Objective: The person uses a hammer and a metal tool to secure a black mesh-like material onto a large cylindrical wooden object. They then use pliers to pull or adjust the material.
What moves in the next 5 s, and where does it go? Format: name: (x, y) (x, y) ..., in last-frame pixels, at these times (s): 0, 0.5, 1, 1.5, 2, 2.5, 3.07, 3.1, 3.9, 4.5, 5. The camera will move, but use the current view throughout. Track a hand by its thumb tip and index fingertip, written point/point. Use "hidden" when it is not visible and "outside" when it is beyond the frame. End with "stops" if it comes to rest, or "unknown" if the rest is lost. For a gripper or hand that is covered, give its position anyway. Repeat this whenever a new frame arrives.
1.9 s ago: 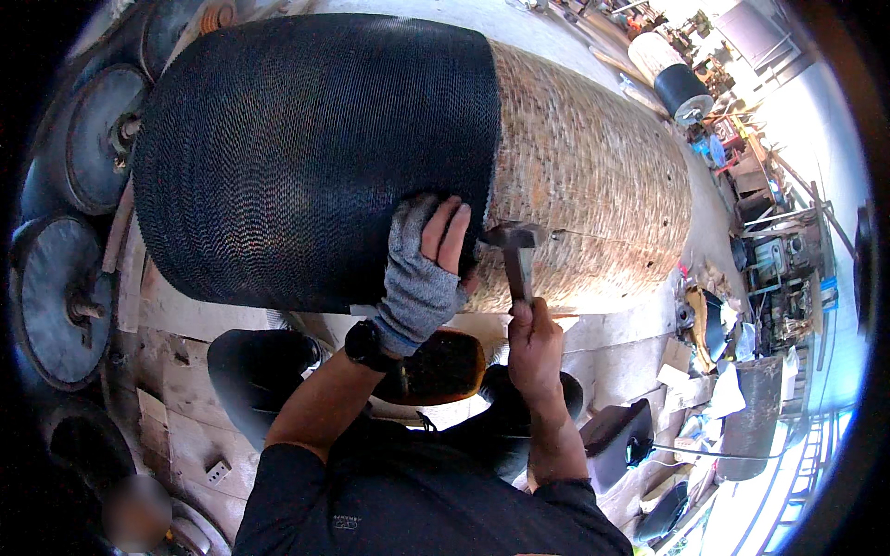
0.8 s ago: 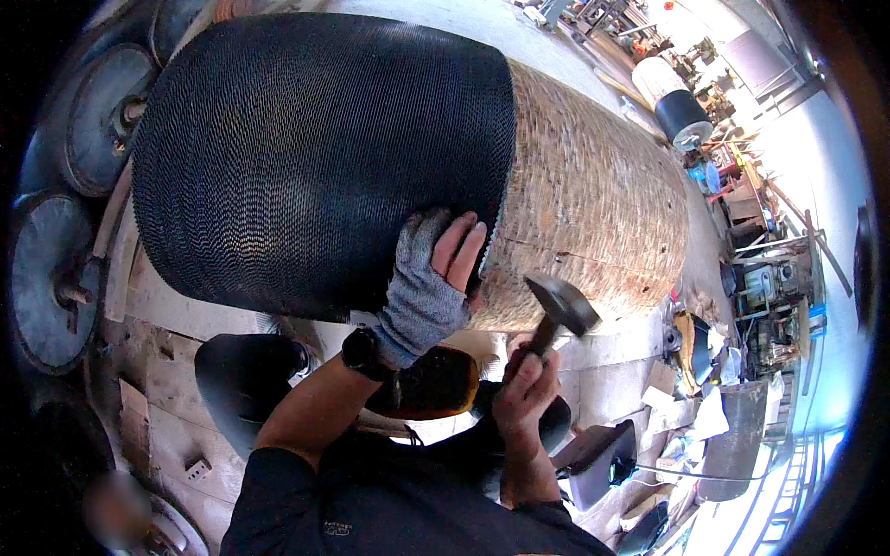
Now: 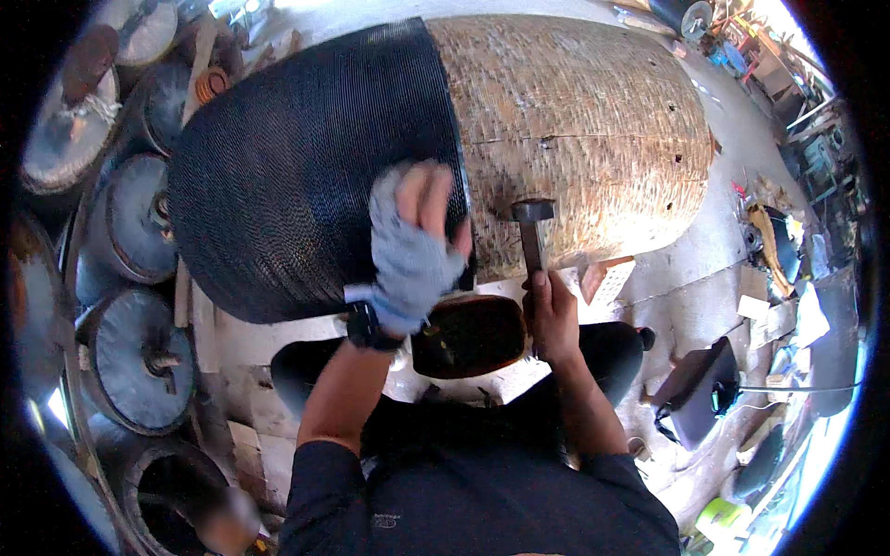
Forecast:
steel hammer: (530, 231) (501, 241) (532, 259) (527, 260) (523, 249) (518, 236) (534, 241) (513, 235) (540, 247) (522, 230) (583, 276)
left hand: (459, 222)/(447, 172) (488, 350)/(487, 344) (483, 352)/(487, 340) (480, 346)/(490, 333) (453, 216)/(462, 184) (473, 221)/(457, 164) (493, 285)/(490, 241) (497, 298)/(500, 260) (515, 347)/(508, 342) (514, 350)/(515, 336) (416, 207)/(427, 166)
right hand: (541, 274)/(530, 292) (512, 285)/(501, 304) (540, 303)/(528, 323) (534, 304)/(525, 321) (519, 298)/(525, 311) (521, 283)/(529, 274) (529, 284)/(539, 278) (528, 282)/(538, 277) (534, 295)/(536, 294) (532, 283)/(532, 278) (538, 295)/(545, 294)

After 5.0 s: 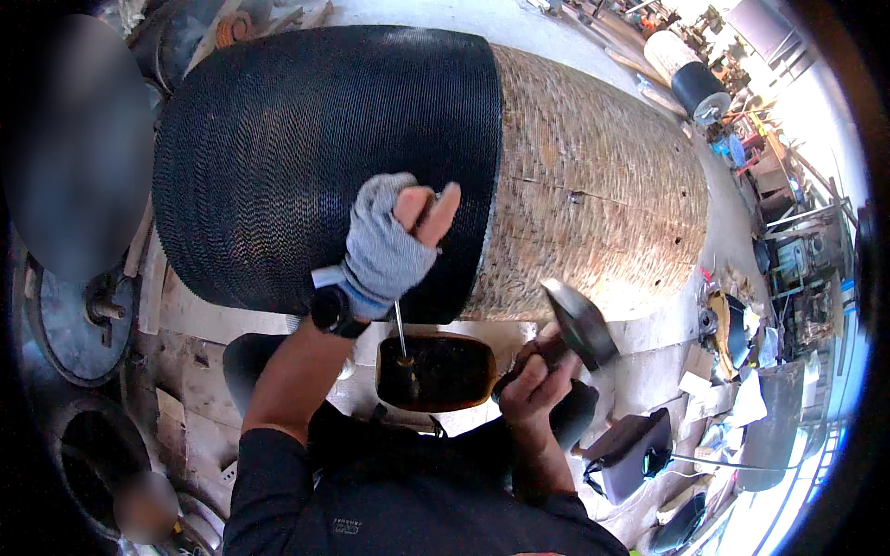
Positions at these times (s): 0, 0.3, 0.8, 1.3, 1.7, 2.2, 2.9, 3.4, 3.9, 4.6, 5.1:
steel hammer: (570, 334) (550, 308) (524, 269) (500, 297) (500, 303) (495, 294) (538, 331) (502, 291) (523, 311) (508, 302) (545, 344)
large wooden roller half wrapped in black mesh: (437, 175) (434, 173) (430, 174) (442, 185) (445, 192) (447, 191) (432, 187) stops
left hand: (425, 225)/(456, 187) (424, 202)/(444, 174) (419, 184)/(432, 158) (425, 186)/(439, 163) (457, 283)/(471, 256) (472, 280)/(476, 233) (466, 391)/(470, 378) (470, 387)/(468, 378) (467, 390)/(463, 382) (465, 370)/(471, 353) (435, 194)/(444, 171)
right hand: (524, 343)/(528, 343) (519, 343)/(526, 335) (509, 315)/(521, 310) (498, 336)/(509, 332) (496, 347)/(507, 341) (496, 345)/(503, 338) (516, 356)/(517, 346) (503, 338)/(510, 340) (513, 356)/(513, 353) (502, 346)/(508, 348) (516, 361)/(516, 351)

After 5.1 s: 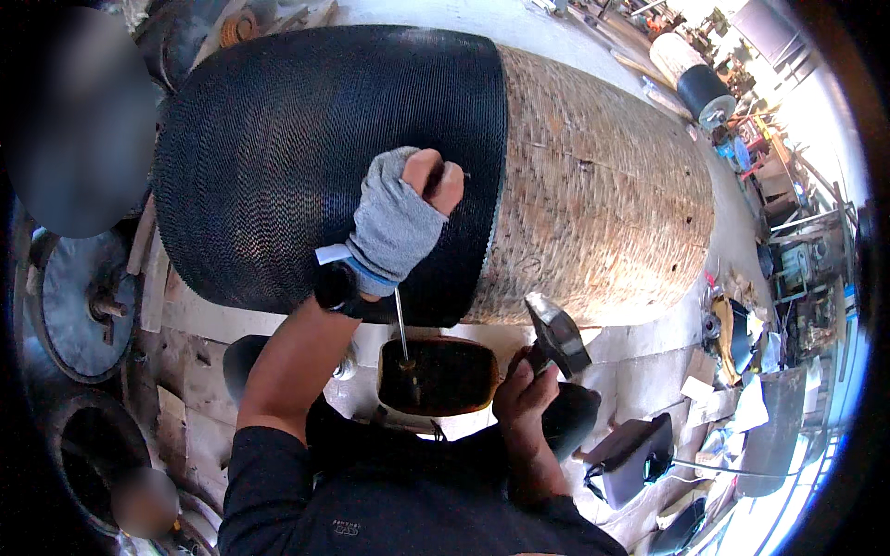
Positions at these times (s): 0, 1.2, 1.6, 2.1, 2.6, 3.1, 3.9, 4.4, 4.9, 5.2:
steel hammer: (552, 341) (501, 326) (496, 324) (486, 322) (488, 320) (520, 357) (496, 321) (525, 357) (525, 341) (541, 372)
large wooden roller half wrapped in black mesh: (439, 177) (465, 217) (465, 217) (461, 215) (454, 208) (436, 208) stops
left hand: (444, 185)/(454, 162) (458, 321)/(464, 296) (459, 313)/(477, 288) (468, 313)/(473, 273) (469, 320)/(472, 269) (460, 399)/(459, 387) (466, 394)/(457, 391) (468, 394)/(463, 383) (439, 283)/(455, 261) (428, 238)/(443, 222)
right hand: (522, 358)/(523, 347) (500, 368)/(504, 366) (496, 368)/(501, 368) (489, 369)/(501, 361) (490, 367)/(504, 362) (504, 376)/(515, 364) (501, 361)/(507, 360) (512, 383)/(514, 378) (507, 368)/(512, 367) (512, 376)/(515, 368)

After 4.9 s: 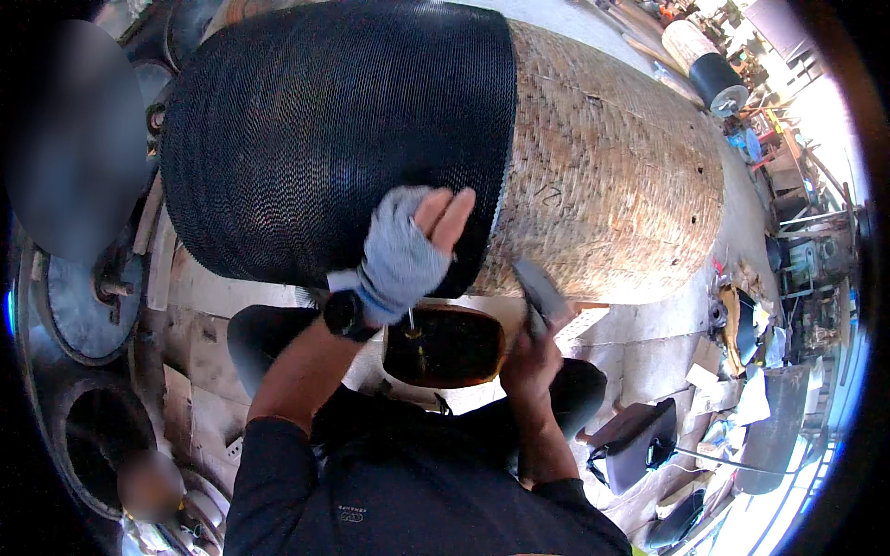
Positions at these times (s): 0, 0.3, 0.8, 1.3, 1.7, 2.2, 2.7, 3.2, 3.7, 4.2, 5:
steel hammer: (540, 299) (557, 332) (519, 292) (523, 283) (514, 301) (518, 313) (513, 312) (505, 308) (512, 305) (542, 331) (516, 309)
large wooden roller half wrapped in black mesh: (446, 152) (446, 153) (447, 151) (457, 165) (464, 182) (481, 201) (477, 206) (471, 203) (460, 198) (449, 197) (449, 197)
left hand: (449, 222)/(468, 194) (439, 174)/(455, 152) (444, 170)/(461, 148) (441, 150)/(455, 131) (441, 140)/(449, 124) (458, 193)/(469, 180) (472, 299)/(487, 281) (481, 299)/(488, 260) (482, 306)/(477, 256) (469, 380)/(469, 371) (479, 380)/(482, 367)
right hand: (520, 328)/(525, 327) (525, 336)/(529, 327) (512, 334)/(520, 326) (518, 321)/(524, 316) (509, 343)/(518, 341) (514, 353)/(517, 355) (506, 353)/(510, 351) (507, 354)/(514, 347) (510, 350)/(520, 345) (523, 358)/(523, 355) (511, 357)/(511, 351)

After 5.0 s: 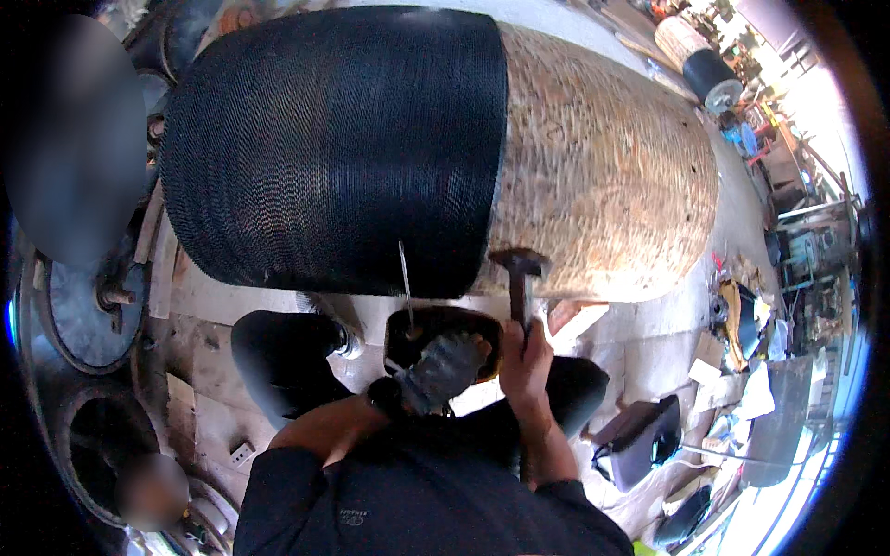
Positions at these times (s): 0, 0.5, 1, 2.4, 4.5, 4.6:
steel hammer: (520, 277) (576, 322) (538, 263) (607, 362) (527, 278) (530, 282)
large wooden roller half wrapped in black mesh: (445, 154) (445, 152) (447, 155) (450, 158) (475, 176) (478, 177)
left hand: (480, 359)/(484, 346) (449, 173)/(469, 150) (455, 162)/(472, 137) (459, 136)/(461, 119) (457, 146)/(479, 121) (463, 166)/(484, 143)
right hand: (516, 331)/(517, 325) (541, 341)/(532, 336) (531, 307)/(516, 322) (541, 333)/(547, 324) (522, 320)/(527, 324) (522, 324)/(527, 328)

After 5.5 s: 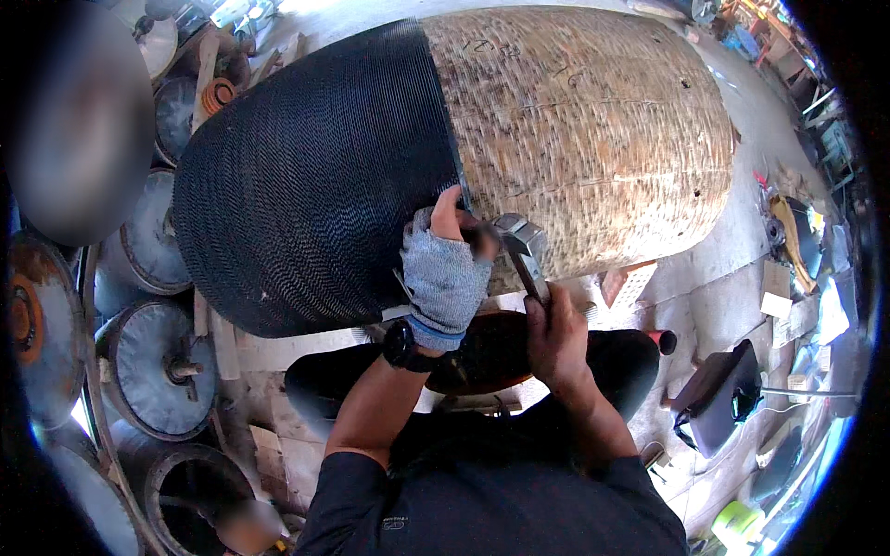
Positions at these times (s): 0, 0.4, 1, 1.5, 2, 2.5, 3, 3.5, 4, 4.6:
steel hammer: (521, 250) (523, 245) (531, 248) (639, 335) (527, 243) (547, 260) (579, 280) (531, 245) (587, 282) (565, 267)
large wooden roller half wrapped in black mesh: (452, 164) (449, 165) (426, 160) stops
left hand: (480, 243)/(458, 190) (486, 239)/(455, 186) (521, 351)/(520, 333) (518, 353)/(511, 350) (529, 364)/(527, 354) (521, 358)/(520, 348) (527, 359)/(524, 346) (526, 360)/(529, 346) (509, 340)/(513, 320) (384, 211)/(380, 179)
right hand: (532, 302)/(541, 291) (532, 302)/(545, 291) (539, 302)/(546, 297) (551, 317)/(547, 312) (534, 303)/(543, 298) (547, 314)/(551, 306) (552, 305)/(554, 298) (534, 293)/(544, 283) (550, 305)/(555, 293) (546, 308)/(551, 301)

